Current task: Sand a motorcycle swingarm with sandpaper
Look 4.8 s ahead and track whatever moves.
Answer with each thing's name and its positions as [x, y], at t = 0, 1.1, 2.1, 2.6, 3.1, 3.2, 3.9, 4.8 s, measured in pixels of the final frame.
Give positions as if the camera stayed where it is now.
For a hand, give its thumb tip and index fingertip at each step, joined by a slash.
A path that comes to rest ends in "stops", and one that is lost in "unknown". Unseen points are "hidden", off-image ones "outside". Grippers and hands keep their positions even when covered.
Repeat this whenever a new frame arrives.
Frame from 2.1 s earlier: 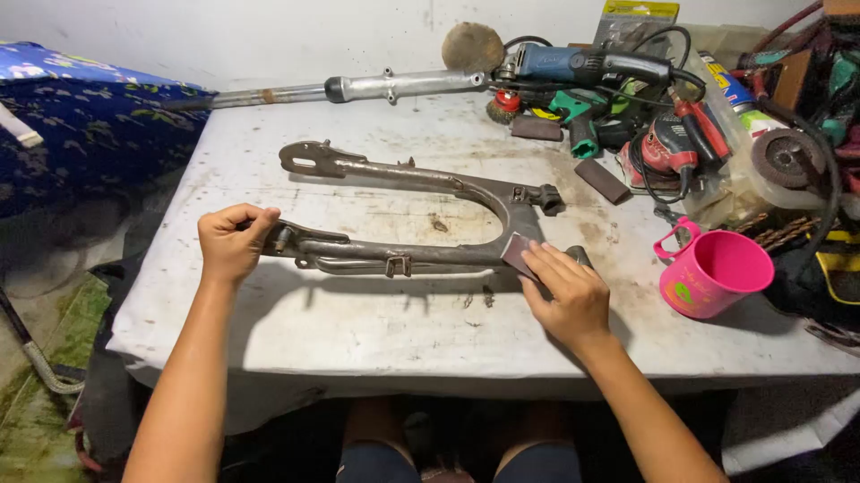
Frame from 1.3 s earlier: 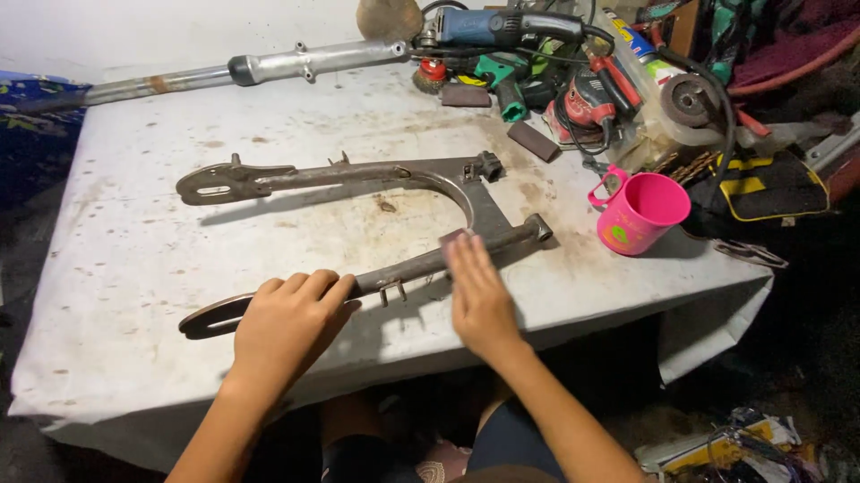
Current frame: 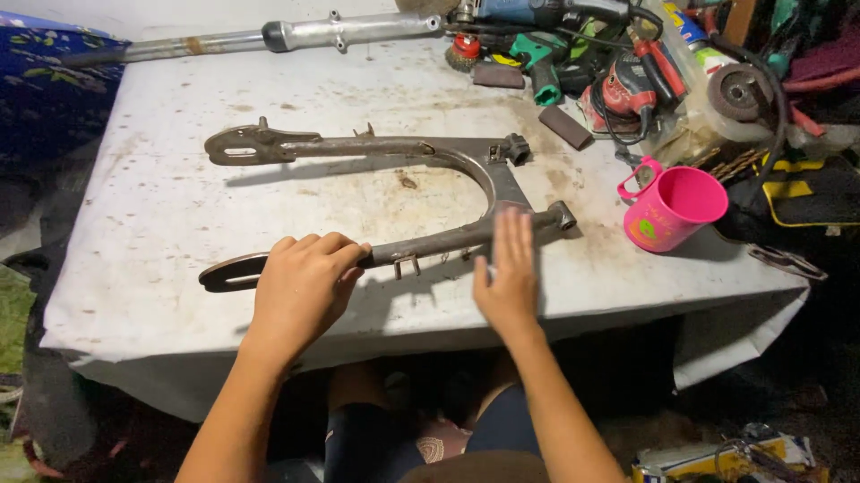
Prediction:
metal motorcycle swingarm: [423, 246] [436, 243] [432, 244] [428, 244] [424, 246] [418, 248] [406, 251] [414, 249]
folded maroon sandpaper: [511, 221] [540, 214] [492, 243] [482, 212] [458, 219] [445, 227] [415, 237] [367, 228]
left hand: [353, 273]/[363, 259] [353, 277]/[363, 263] [355, 267]/[361, 257] [354, 272]/[364, 260] [354, 272]/[362, 259] [355, 273]/[364, 261] [304, 259]/[299, 224] [270, 252]/[275, 232]
right hand: [484, 258]/[499, 210] [530, 261]/[528, 204] [464, 262]/[503, 232] [478, 258]/[471, 211] [469, 262]/[452, 218] [454, 279]/[432, 234] [421, 276]/[407, 231] [306, 330]/[364, 232]

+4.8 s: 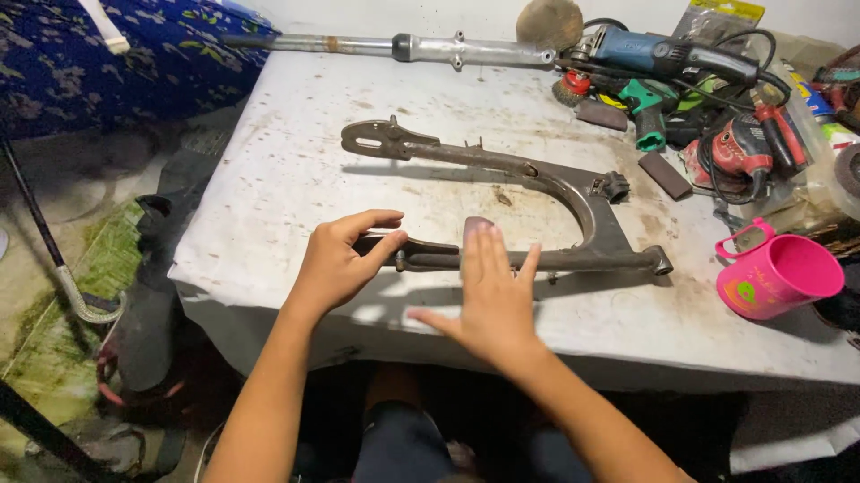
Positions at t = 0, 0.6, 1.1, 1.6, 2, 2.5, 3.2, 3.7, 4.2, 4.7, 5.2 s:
metal motorcycle swingarm: [517, 260] [515, 261] [516, 262] [533, 258] [530, 255] [527, 253] [537, 249] [530, 248] [526, 249] [516, 252] [508, 258]
folded maroon sandpaper: [478, 232] [433, 221] [393, 215] [440, 229] [432, 228] [395, 219] [404, 220] [401, 219] [437, 231] [378, 215] [389, 222]
left hand: [401, 234]/[405, 218] [356, 209]/[388, 195] [337, 209]/[360, 172] [338, 211]/[353, 169] [344, 211]/[351, 166] [342, 207]/[344, 163] [342, 207]/[343, 163] [338, 209]/[338, 163] [323, 210]/[323, 164] [198, 249]/[216, 210] [350, 263]/[347, 252]
right hand: [405, 315]/[471, 236] [413, 262]/[416, 223] [405, 265]/[388, 226] [462, 279]/[436, 247] [456, 277]/[429, 244] [428, 260]/[397, 233] [434, 268]/[401, 240] [434, 269]/[401, 240] [467, 283]/[433, 255] [419, 255]/[384, 235] [433, 259]/[399, 239]

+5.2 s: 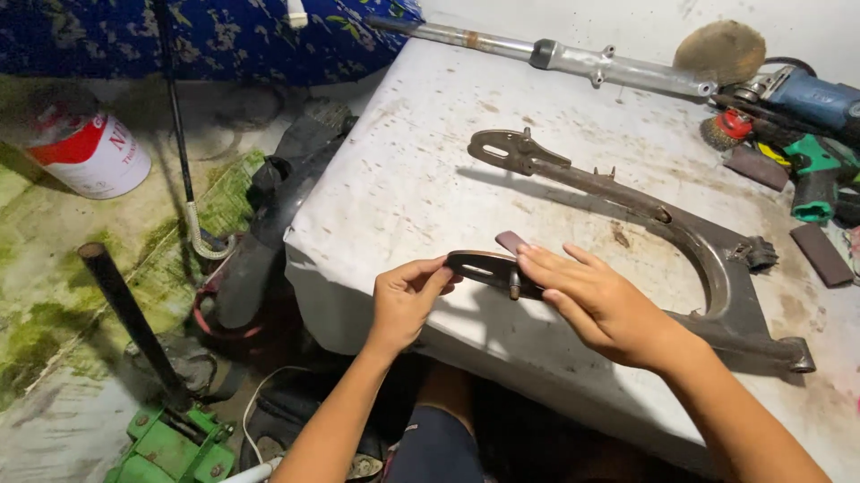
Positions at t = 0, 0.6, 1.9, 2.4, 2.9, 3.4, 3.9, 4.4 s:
metal motorcycle swingarm: [638, 318] [648, 321] [670, 325] [670, 325] [665, 326] [704, 280] [744, 290] [768, 297]
folded maroon sandpaper: [513, 246] [517, 256] [560, 275] [596, 302] [601, 312] [670, 263] [698, 271] [704, 265]
left hand: [452, 271]/[450, 258] [449, 270]/[452, 263] [454, 278]/[392, 225] [504, 233]/[506, 196] [516, 247]/[516, 240] [544, 191]/[554, 196] [590, 215]/[598, 225] [625, 223]/[629, 234]
right hand: [552, 296]/[519, 265] [560, 294]/[525, 267] [569, 287]/[534, 270] [600, 358]/[582, 313] [587, 359]/[580, 307] [635, 301]/[649, 252] [631, 289]/[675, 247] [630, 289]/[671, 248]

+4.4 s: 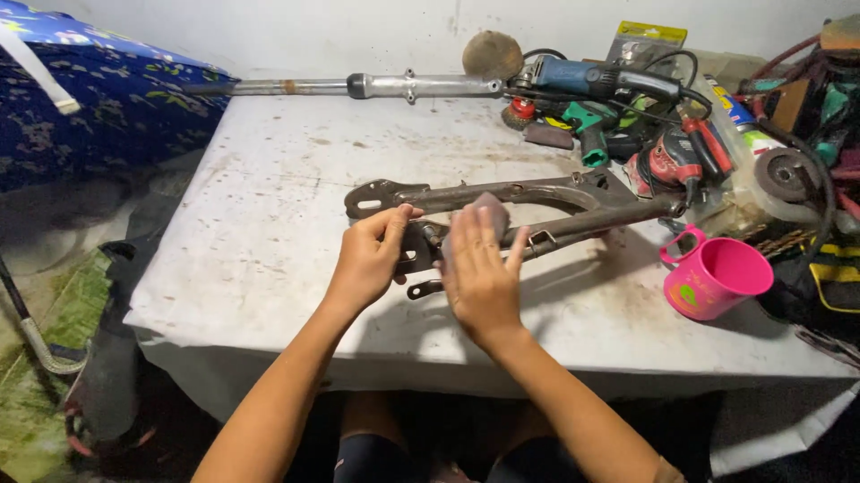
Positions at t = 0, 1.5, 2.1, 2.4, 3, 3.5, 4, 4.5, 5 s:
metal motorcycle swingarm: [542, 233] [531, 250] [525, 248] [523, 250] [523, 250] [524, 249] [519, 253] stops
folded maroon sandpaper: [481, 223] [439, 248] [437, 253] [438, 263] [441, 260] [446, 257] [442, 269] [418, 287] [428, 260]
left hand: [410, 208]/[425, 216] [393, 234]/[403, 241] [384, 228]/[402, 238] [385, 228]/[403, 239] [388, 228]/[405, 246] [372, 227]/[401, 240] stops
right hand: [438, 261]/[453, 217] [430, 251]/[442, 245] [422, 251]/[438, 247] [422, 257]/[437, 261] [424, 257]/[428, 246] [440, 259]/[431, 243] [427, 260]/[444, 253] [424, 254]/[429, 262] [419, 239]/[432, 243]

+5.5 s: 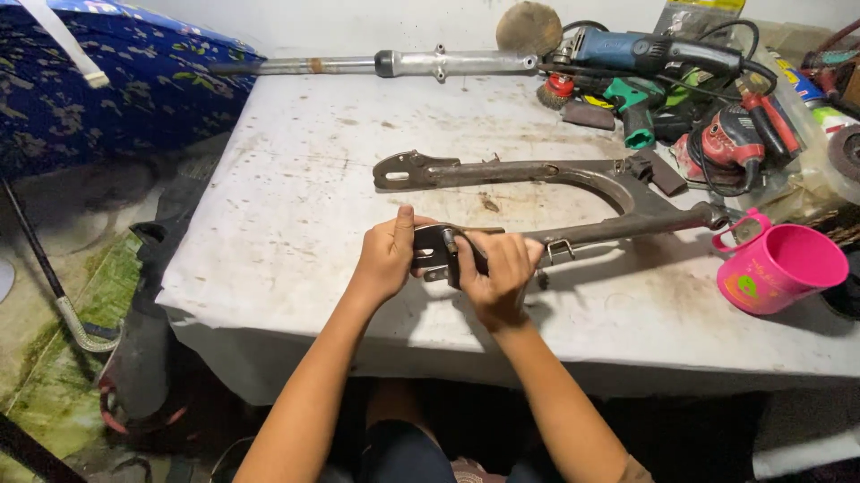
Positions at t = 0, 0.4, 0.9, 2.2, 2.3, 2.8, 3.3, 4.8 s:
metal motorcycle swingarm: [562, 236] [563, 242] [566, 237] [569, 234] [570, 235] [569, 237] [568, 234] [569, 262]
folded maroon sandpaper: [464, 258] [474, 245] [482, 256] [487, 244] [481, 240] [469, 236] [443, 244] [479, 317]
left hand: [409, 205]/[440, 226] [412, 209]/[442, 231] [409, 207]/[441, 229] [395, 210]/[425, 243] [396, 210]/[425, 243] [395, 211]/[431, 244] [391, 212]/[427, 242] [490, 380]/[473, 337]
right hand: [454, 239]/[466, 239] [459, 225]/[468, 225] [471, 242]/[473, 238] [465, 235]/[470, 226] [460, 231]/[464, 221] [460, 225]/[452, 221] [439, 227]/[438, 231] [462, 309]/[478, 305]

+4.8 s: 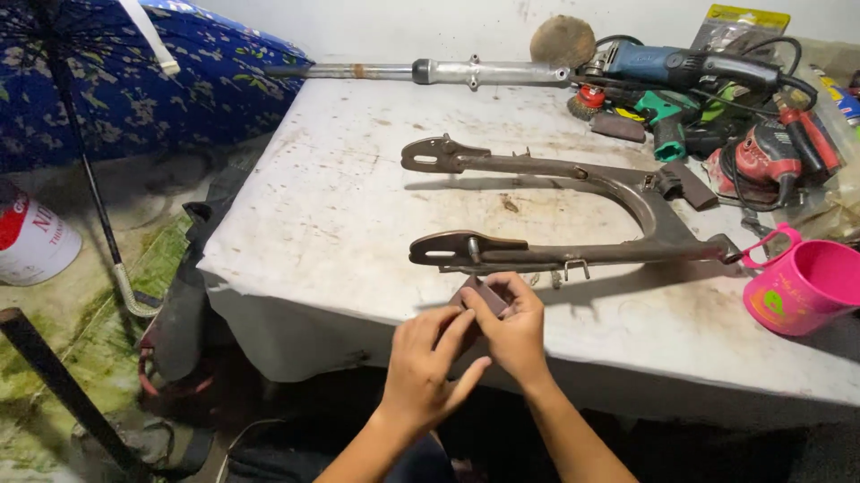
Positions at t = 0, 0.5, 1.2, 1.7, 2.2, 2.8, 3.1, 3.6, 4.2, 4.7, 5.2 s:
metal motorcycle swingarm: [575, 254] [575, 254] [568, 238] [557, 217] [551, 212] [546, 214] [547, 210] stops
folded maroon sandpaper: [481, 298] [407, 291] [404, 247] [410, 185] [374, 160] [384, 174] [375, 168] [398, 187] [386, 173] [403, 180] [406, 180]
left hand: [485, 356]/[471, 312] [405, 320]/[400, 291] [407, 266]/[411, 233] [425, 204]/[418, 169] [459, 200]/[389, 154] [459, 224]/[401, 169] [452, 220]/[394, 163] [471, 217]/[409, 177] [456, 212]/[401, 164] [473, 222]/[420, 172] [477, 246]/[431, 178]
right hand: [467, 291]/[482, 289] [576, 286]/[573, 259] [574, 248]/[568, 204] [548, 230]/[539, 201] [530, 223]/[531, 203] [525, 223]/[532, 206] [522, 213]/[529, 200] [527, 203]/[530, 199] stops

